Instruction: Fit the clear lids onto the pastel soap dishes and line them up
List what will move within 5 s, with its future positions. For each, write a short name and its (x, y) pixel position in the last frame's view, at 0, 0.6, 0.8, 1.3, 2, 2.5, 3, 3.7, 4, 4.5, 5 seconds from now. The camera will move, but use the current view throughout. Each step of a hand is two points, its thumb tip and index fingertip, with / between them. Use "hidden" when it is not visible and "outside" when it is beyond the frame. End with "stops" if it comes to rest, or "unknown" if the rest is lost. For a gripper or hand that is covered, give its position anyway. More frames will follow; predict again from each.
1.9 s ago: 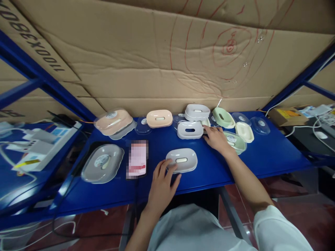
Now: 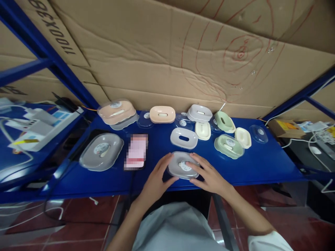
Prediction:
lavender soap dish: (184, 167) (184, 168) (185, 169) (185, 169) (264, 159) (267, 153) stops
clear lid with sticker: (184, 165) (185, 166) (185, 167) (185, 167) (264, 156) (267, 151) stops
lavender soap dish: (184, 138) (184, 138) (184, 138) (184, 138) (184, 144) (180, 153) (184, 157) (180, 160) (180, 156) (182, 159) (237, 120)
cream soap dish tray: (243, 137) (243, 137) (243, 137) (243, 137) (243, 137) (249, 132) (184, 158) (179, 160) (179, 156) hidden hidden
clear lid with sticker: (183, 122) (183, 122) (183, 122) (183, 122) (183, 122) (183, 122) (183, 122) (186, 130) (184, 138) (182, 157) (237, 117)
left hand: (175, 176)/(173, 156) (174, 177)/(175, 160) (174, 177)/(175, 161) (175, 178)/(175, 162) (180, 159)/(183, 148) (174, 164)/(177, 157) (178, 168)/(184, 162) (170, 170)/(176, 163) (173, 167)/(174, 155) (174, 169)/(173, 155) (176, 169)/(175, 153)
right hand: (192, 178)/(186, 163) (192, 184)/(186, 169) (192, 184)/(186, 168) (190, 184)/(185, 169) (258, 163)/(270, 157) (247, 139)/(244, 138) (195, 170)/(191, 158) (183, 145)/(183, 129) (189, 147)/(184, 139) (189, 170)/(180, 164) (234, 130)/(241, 119)

